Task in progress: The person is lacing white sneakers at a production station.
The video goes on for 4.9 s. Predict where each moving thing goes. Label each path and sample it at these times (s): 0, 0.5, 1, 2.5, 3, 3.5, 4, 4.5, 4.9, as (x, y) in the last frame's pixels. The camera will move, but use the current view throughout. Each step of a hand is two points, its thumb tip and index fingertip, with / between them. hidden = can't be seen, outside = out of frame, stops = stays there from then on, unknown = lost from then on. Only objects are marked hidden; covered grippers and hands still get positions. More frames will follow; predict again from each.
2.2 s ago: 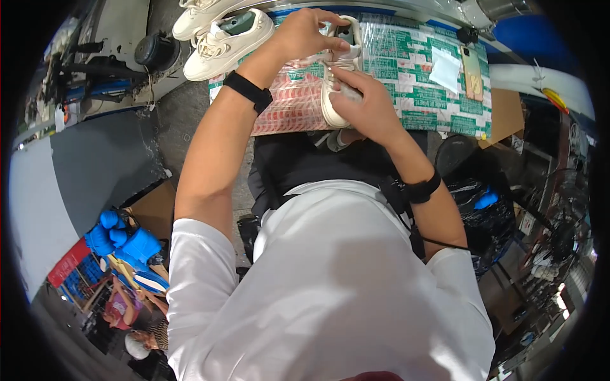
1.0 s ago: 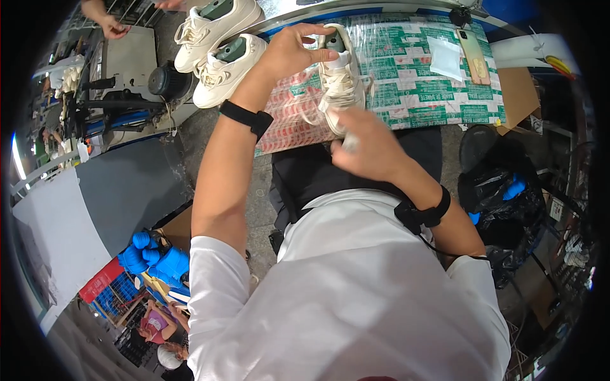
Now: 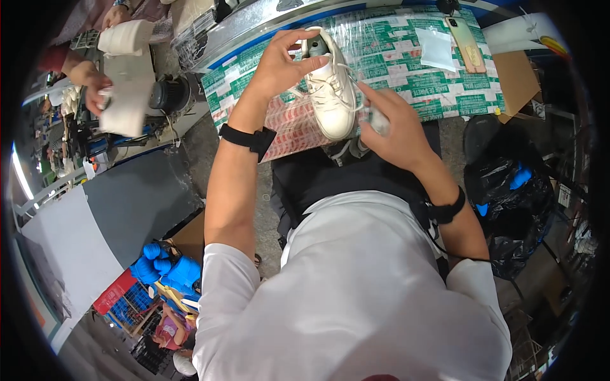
white sneaker: (331, 84) (330, 85) (331, 88) (328, 77) (314, 85) (262, 47) (181, 2) stops
white sneaker: hidden hidden hidden hidden hidden outside outside outside (267, 71)
white-handled lacing hook tool: (376, 119) (370, 103) (363, 124) (321, 124) (372, 122) (381, 114) (381, 116) (379, 116) (376, 109)
left hand: (326, 61)/(318, 33) (328, 61)/(321, 34) (327, 61)/(320, 35) (333, 62)/(322, 33) (284, 68)/(273, 43) (261, 51)/(235, 24) outside outside (278, 78)/(254, 68)
right hand: (363, 126)/(362, 88) (353, 112)/(353, 76) (354, 122)/(350, 84) (312, 128)/(311, 97) (357, 133)/(353, 89) (375, 112)/(375, 76) (376, 117)/(376, 82) (373, 116)/(373, 81) (369, 107)/(369, 71)

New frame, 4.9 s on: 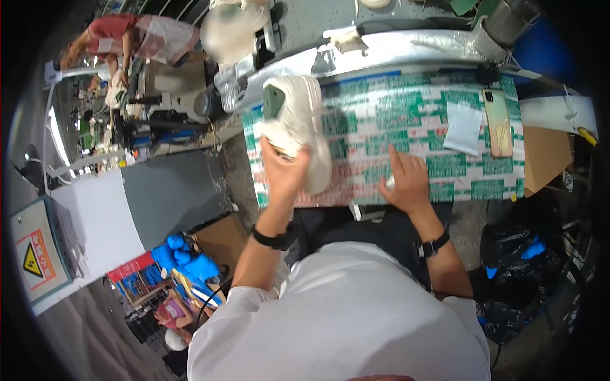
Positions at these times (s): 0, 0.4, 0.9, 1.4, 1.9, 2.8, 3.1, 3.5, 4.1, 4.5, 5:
white sneaker: (297, 131) (341, 154) (349, 151) (333, 146) (333, 147) (325, 158) (331, 157) (332, 157) (331, 156) (329, 153) (332, 159)
white-handled lacing hook tool: (391, 182) (403, 173) (351, 198) (335, 191) (327, 221) (348, 217) (362, 218) (360, 200) (338, 206) (330, 193) (339, 210)
left hand: (305, 142)/(286, 126) (307, 160)/(310, 159) (359, 114)/(359, 92) (322, 115)/(317, 94) (323, 125)/(315, 95) (312, 138)/(304, 105) (324, 132)/(316, 101) (327, 135)/(317, 101) stops
right hand: (387, 177)/(392, 144) (392, 172)/(400, 141) (345, 195)/(338, 163) (331, 194)/(320, 162) (317, 225)/(312, 196) (348, 212)/(343, 183) (354, 219)/(353, 188) (351, 204)/(346, 169) (336, 202)/(324, 170) (322, 203)/(315, 169) (338, 208)/(325, 179)

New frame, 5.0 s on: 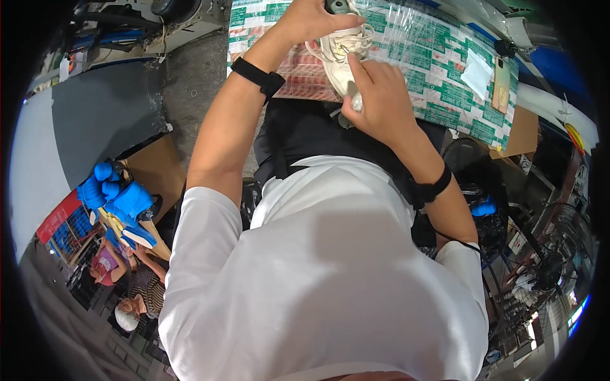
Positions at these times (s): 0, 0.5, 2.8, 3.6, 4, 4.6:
white-handled lacing hook tool: (356, 101) (352, 110) (394, 86) (338, 92) (323, 111) (379, 115)
left hand: (357, 23)/outside (340, 18)/outside (334, 62)/(310, 41) (338, 23)/outside stops
right hand: (350, 101)/(350, 60) (346, 108)/(343, 64) (386, 81)/(402, 50) (328, 92)/(332, 48) (304, 116)/(303, 74) (367, 113)/(373, 71)

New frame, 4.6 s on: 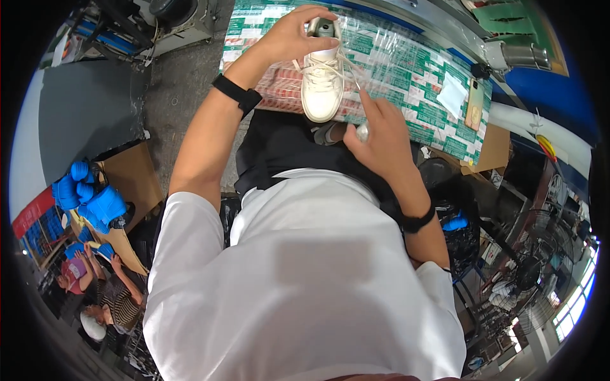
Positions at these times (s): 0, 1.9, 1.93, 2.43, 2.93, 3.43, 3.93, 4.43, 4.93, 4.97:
white sneaker: (322, 71) (324, 66) (322, 67) (281, 69) outside outside outside hidden hidden hidden
white sneaker: outside outside outside outside outside outside outside (339, 72) (332, 71) (331, 72)
white-handled lacing hook tool: (363, 130) (321, 125) (325, 128) (370, 108) (368, 111) (370, 115) (366, 110) (377, 104) (337, 113) (337, 114)
left hand: (335, 42)/(337, 18) (335, 43)/(339, 19) (333, 43)/(338, 18) (282, 54)/(261, 45) outside outside outside (314, 83)/(304, 71) (317, 33)/(319, 6) (330, 40)/(333, 11)
right hand: (352, 129)/(362, 90) (311, 120)/(311, 80) (315, 124)/(317, 83) (362, 103)/(381, 74) (363, 107)/(378, 77) (361, 111)/(375, 82) (359, 105)/(376, 76) (364, 100)/(384, 74) (331, 109)/(336, 70) (331, 109)/(336, 70)

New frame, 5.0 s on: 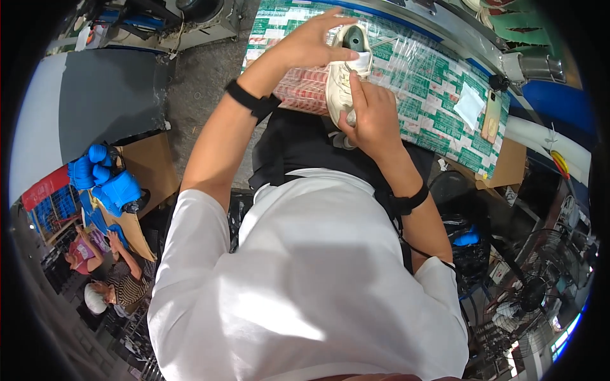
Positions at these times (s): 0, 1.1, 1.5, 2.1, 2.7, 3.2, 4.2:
white-handled lacing hook tool: (351, 116) (377, 132) (379, 154) (375, 131) (388, 130) (387, 126) (366, 125)
left hand: (347, 43)/(350, 15) (355, 54)/(357, 28) (356, 53)/(358, 27) (359, 56)/(361, 28) (360, 56)/(362, 29) (363, 57)/(366, 29) (365, 61)/(365, 31)
right hand: (346, 111)/(351, 73) (368, 127)/(376, 88) (366, 153)/(375, 112) (364, 130)/(374, 93) (377, 130)/(387, 93) (378, 124)/(385, 92) (346, 128)/(355, 90)

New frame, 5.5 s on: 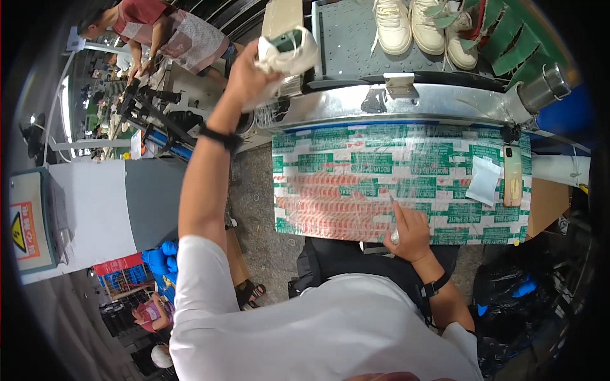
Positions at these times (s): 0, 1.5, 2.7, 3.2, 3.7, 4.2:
white sneaker: (392, 26) (353, 204) (354, 204) (346, 210) stops
white-handled lacing hook tool: (395, 236) (398, 226) (363, 255) (375, 264) (403, 252) (381, 236)
left hand: (284, 76)/(271, 45) (348, 213)/(341, 210) (355, 188)/(343, 153) (347, 189)/(332, 154) (350, 187)/(335, 153) (353, 188)/(337, 152)
right hand: (392, 232)/(396, 202) (390, 223)/(399, 194) (351, 257)/(349, 226) (367, 260)/(364, 228) (394, 249)/(394, 219) (370, 241)/(369, 207)

